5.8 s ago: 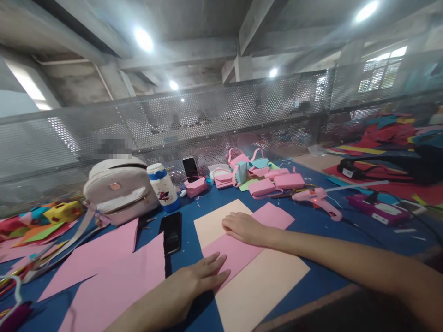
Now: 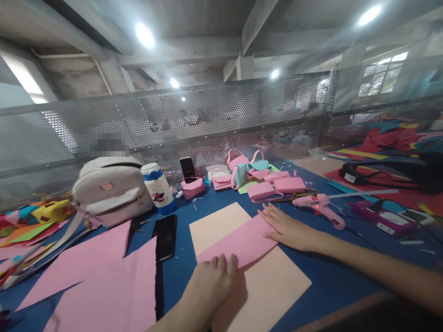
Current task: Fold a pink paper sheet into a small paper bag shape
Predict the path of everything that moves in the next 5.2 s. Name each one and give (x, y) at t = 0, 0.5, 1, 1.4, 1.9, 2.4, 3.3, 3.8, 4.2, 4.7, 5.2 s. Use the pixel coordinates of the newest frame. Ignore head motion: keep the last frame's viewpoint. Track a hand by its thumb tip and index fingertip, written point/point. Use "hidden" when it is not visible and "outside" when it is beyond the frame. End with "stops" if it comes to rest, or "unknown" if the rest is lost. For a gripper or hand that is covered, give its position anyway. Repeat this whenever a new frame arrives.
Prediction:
pink paper sheet with creases: (242, 243) (234, 237) (230, 249) (236, 251) (236, 252) (235, 254) (228, 198) (229, 235) (233, 239) (229, 229) (228, 231)
left hand: (218, 270)/(232, 257) (191, 252)/(212, 240) (170, 253)/(194, 253) (198, 266)/(206, 239) (197, 264)/(207, 241) (186, 252)/(196, 249) (183, 222)/(197, 214) (199, 273)/(210, 266) (203, 253)/(217, 246) (226, 275)/(233, 251) (212, 256)/(221, 245)
right hand: (263, 236)/(258, 212) (266, 232)/(251, 235) (261, 248)/(255, 245) (262, 249)/(251, 226) (264, 250)/(253, 228) (263, 233)/(259, 230) (258, 204)/(254, 208) unknown

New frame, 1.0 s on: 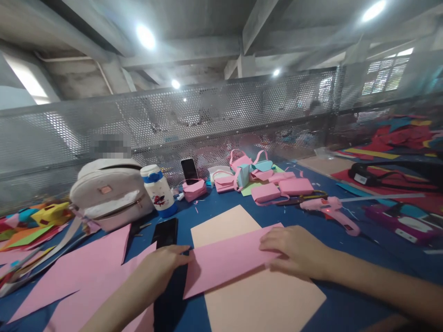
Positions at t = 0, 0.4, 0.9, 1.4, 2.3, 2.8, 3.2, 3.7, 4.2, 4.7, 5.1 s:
pink paper sheet with creases: (235, 258) (242, 260) (242, 261) (241, 263) (232, 203) (234, 243) (238, 246) (233, 235) stops
left hand: (170, 262)/(196, 261) (201, 276)/(209, 246) (199, 274)/(210, 248) (187, 261)/(198, 257) (183, 229)/(199, 221) (201, 286)/(214, 278) (206, 263)/(220, 255) (231, 287)/(238, 259) (215, 266)/(225, 252) (202, 252)/(215, 239) (216, 263)/(230, 247)
right hand: (269, 258)/(262, 253) (270, 258)/(257, 232) (272, 258)/(259, 234) (271, 240)/(265, 237) (265, 209)/(261, 213) unknown

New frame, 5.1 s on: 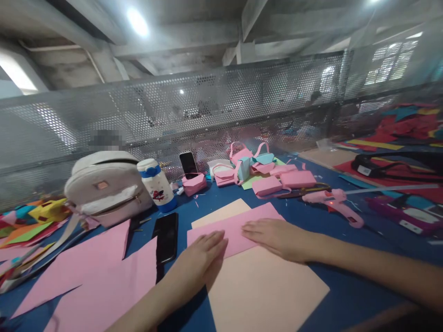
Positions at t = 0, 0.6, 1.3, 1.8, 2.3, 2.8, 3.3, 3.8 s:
pink paper sheet with creases: (235, 231) (234, 232) (235, 233) (233, 234) (237, 235) (234, 231) (239, 247) (240, 259)
left hand: (217, 258)/(231, 241) (207, 257)/(219, 244) (223, 254)/(233, 233) (205, 299)/(204, 246) (202, 274)/(197, 245) (205, 245)/(211, 237) (212, 271)/(210, 257) (224, 296)/(223, 291)
right hand: (260, 244)/(240, 234) (267, 243)/(255, 229) (251, 245)/(233, 230) (280, 254)/(265, 222) (285, 243)/(276, 225) (262, 227)/(254, 219) (266, 252)/(259, 237) (270, 279)/(275, 270)

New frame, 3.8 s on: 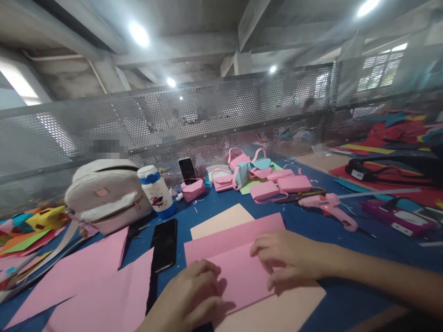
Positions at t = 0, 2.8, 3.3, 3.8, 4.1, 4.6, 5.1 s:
pink paper sheet with creases: (239, 264) (244, 275) (245, 282) (245, 284) (245, 284) (239, 262) (241, 264)
left hand: (223, 301)/(222, 296) (185, 282)/(212, 279) outside outside/(240, 311) (213, 319)/(227, 307) (204, 270)/(193, 232) (239, 319)/(251, 275)
right hand: (267, 283)/(272, 274) (286, 311)/(257, 317) (313, 301)/(282, 306) (295, 300)/(274, 305) (297, 290)/(278, 291) (271, 251)/(287, 261) (269, 249)/(281, 251)

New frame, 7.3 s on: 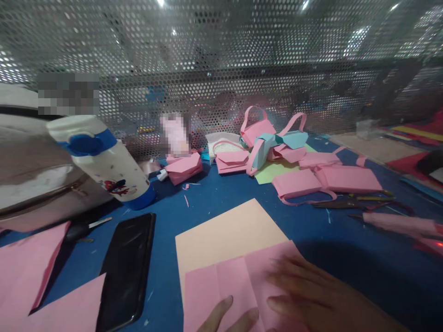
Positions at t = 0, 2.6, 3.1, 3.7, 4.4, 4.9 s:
pink paper sheet with creases: (248, 293) (243, 296) (240, 296) (241, 295) (242, 293) (236, 306)
right hand: (296, 326)/(269, 305) (282, 326)/(249, 306) (281, 326)/(245, 312) (282, 324)/(247, 311) (279, 317)/(249, 304) outside/(248, 317)

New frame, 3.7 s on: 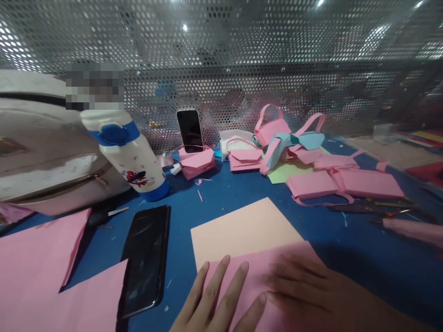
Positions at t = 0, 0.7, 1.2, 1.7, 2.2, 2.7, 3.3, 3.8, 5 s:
pink paper sheet with creases: (260, 288) (260, 286) (257, 298) outside hidden hidden hidden hidden hidden
left hand: (237, 319)/(265, 300) (234, 319)/(260, 293) (226, 293)/(228, 260) (231, 291)/(219, 294) (298, 325)/(294, 308) unknown
right hand: (302, 319)/(267, 303) (297, 312)/(268, 297) outside/(272, 308) outside/(285, 328) unknown

